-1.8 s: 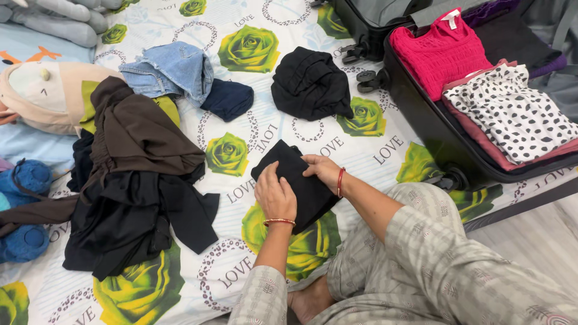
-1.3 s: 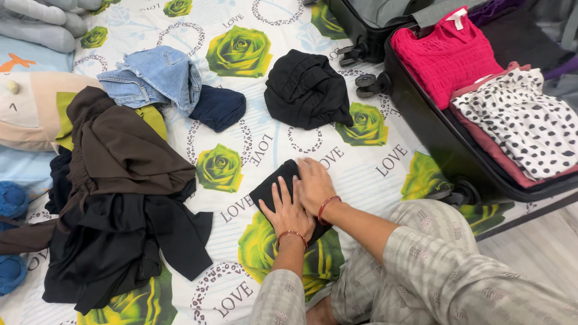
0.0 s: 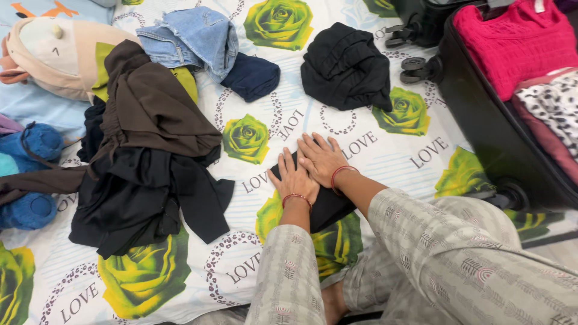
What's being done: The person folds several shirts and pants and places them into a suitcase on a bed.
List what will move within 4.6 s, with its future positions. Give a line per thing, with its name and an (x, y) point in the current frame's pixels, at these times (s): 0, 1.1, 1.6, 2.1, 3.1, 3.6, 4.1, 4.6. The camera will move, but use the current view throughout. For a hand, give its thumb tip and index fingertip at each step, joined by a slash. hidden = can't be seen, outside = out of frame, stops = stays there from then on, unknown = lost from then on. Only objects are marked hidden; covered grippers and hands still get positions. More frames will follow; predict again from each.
small black garment with white tag: (316, 191) (296, 158) (292, 151) (316, 160) (411, 126) (407, 125) (400, 127) (406, 129)
lime green collared shirt: (184, 83) (184, 83) (184, 83) (184, 83) (184, 83) (184, 83) (165, 76) (72, 42)
left hand: (309, 165)/(297, 147) (309, 164)/(288, 142) (305, 165)/(291, 143) (296, 152)/(280, 145) (382, 124)/(358, 107) (236, 110)/(224, 96) (178, 88)/(174, 87) outside
right hand: (302, 160)/(300, 141) (292, 144)/(287, 127) (301, 147)/(306, 123) (331, 160)/(330, 137) (380, 128)/(396, 105) (365, 148)/(383, 109) stops

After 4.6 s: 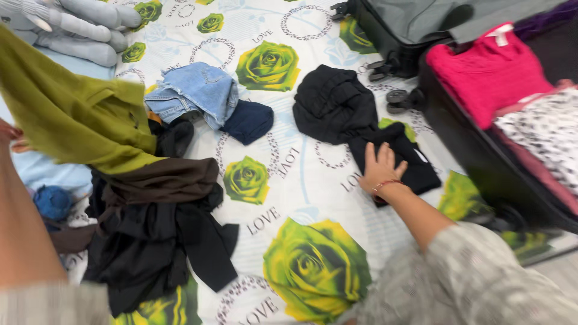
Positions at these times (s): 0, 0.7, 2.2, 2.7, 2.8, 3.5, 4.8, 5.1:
small black garment with white tag: (397, 162) (412, 205) stops
lime green collared shirt: (81, 117) (313, 258) (323, 285) (277, 248) (211, 233) (241, 272) (316, 279) (318, 256)
left hand: (22, 77)/(27, 76) (325, 303)/(299, 283) (289, 279)/(262, 246) (168, 238)/(123, 186) (181, 281)/(106, 233) (291, 314)/(274, 300) (305, 311)/(284, 286) (259, 298)/(250, 279)
right hand: (359, 180)/(372, 142) outside (310, 257)/(301, 255) (282, 228)/(273, 209) outside/(263, 263) (295, 305)/(289, 288) (330, 283)/(319, 277) (343, 226)/(330, 220)

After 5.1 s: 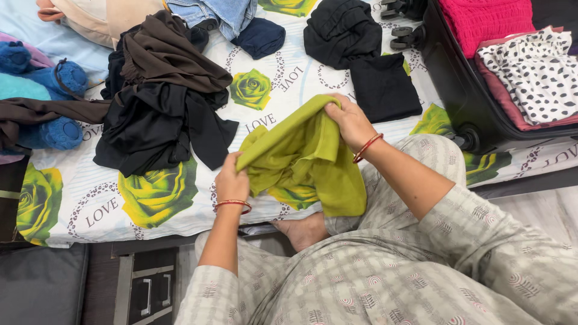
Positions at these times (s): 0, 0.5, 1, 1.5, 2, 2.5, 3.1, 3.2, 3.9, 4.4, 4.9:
lime green collared shirt: (303, 155) (299, 161) (302, 160) (246, 74) (307, 112) (349, 1) (276, 117) (270, 120) stops
left hand: (247, 168)/(241, 152) (239, 177)/(244, 176) (277, 180)/(275, 159) outside outside outside (206, 109)/(203, 99) (206, 130)/(198, 119) (291, 182)/(267, 166) (283, 167)/(270, 154) (270, 199)/(264, 184)
right hand: (328, 106)/(318, 102) (338, 103)/(328, 111) (326, 104)/(318, 107) (395, 27)/outside outside outside (292, 189)/(280, 181) (308, 167)/(298, 158) (303, 176)/(279, 160) (328, 151)/(302, 132) (360, 104)/(346, 104)

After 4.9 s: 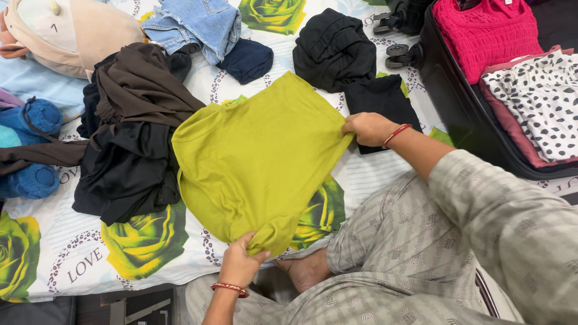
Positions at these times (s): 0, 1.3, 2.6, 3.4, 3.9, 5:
lime green collared shirt: (260, 158) (250, 141) (254, 158) (260, 158) (253, 163) (253, 169)
left hand: (268, 250)/(260, 231) (195, 198)/(194, 199) (239, 212)/(223, 182) (219, 170)/(218, 168) (204, 196)/(196, 198) (248, 193)/(240, 174)
right hand: (359, 134)/(343, 133) (330, 105)/(323, 88) (323, 132)/(318, 129) (237, 157)/(242, 160) (244, 172)/(235, 164) (324, 138)/(316, 126)

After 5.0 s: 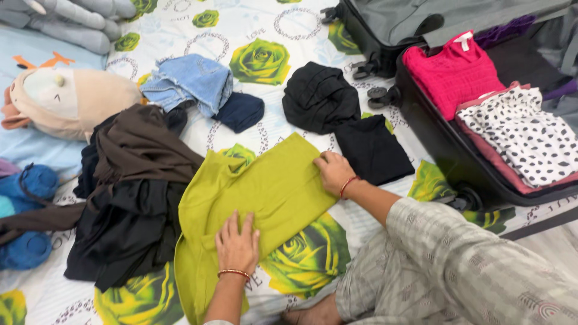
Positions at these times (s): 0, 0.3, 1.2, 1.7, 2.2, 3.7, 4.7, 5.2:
lime green collared shirt: (257, 208) (257, 200) (256, 215) (253, 215) (259, 209) (259, 214) (262, 216) (269, 205)
left hand: (254, 232)/(245, 213) (256, 215)/(247, 201) (251, 213)/(255, 203) (262, 221)/(264, 208) (230, 190)/(218, 179) (219, 234)/(213, 239) (190, 261)/(163, 270) (209, 232)/(205, 220)
right hand: (324, 173)/(315, 162) (316, 163)/(311, 151) (316, 159)/(313, 154) (301, 172)/(296, 156) (263, 175)/(270, 175) (261, 219)/(244, 203) (242, 274)/(213, 237) (228, 249)/(219, 234)

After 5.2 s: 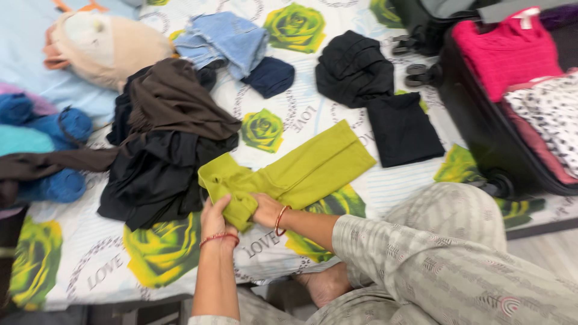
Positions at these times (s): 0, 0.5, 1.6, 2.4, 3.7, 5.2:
lime green collared shirt: (287, 176) (326, 156) (334, 159) (335, 164) (294, 102) (306, 151)
left hand: (228, 196)/(224, 184) (349, 141)/(340, 137) (316, 166)/(315, 133) (317, 164)/(313, 138) (295, 124)/(288, 108) (281, 138)/(269, 129)
right hand: (243, 214)/(236, 199) (355, 167)/(337, 160) (341, 173)/(341, 160) (356, 184)/(364, 184) (312, 98)/(318, 81) (336, 120)/(343, 96)

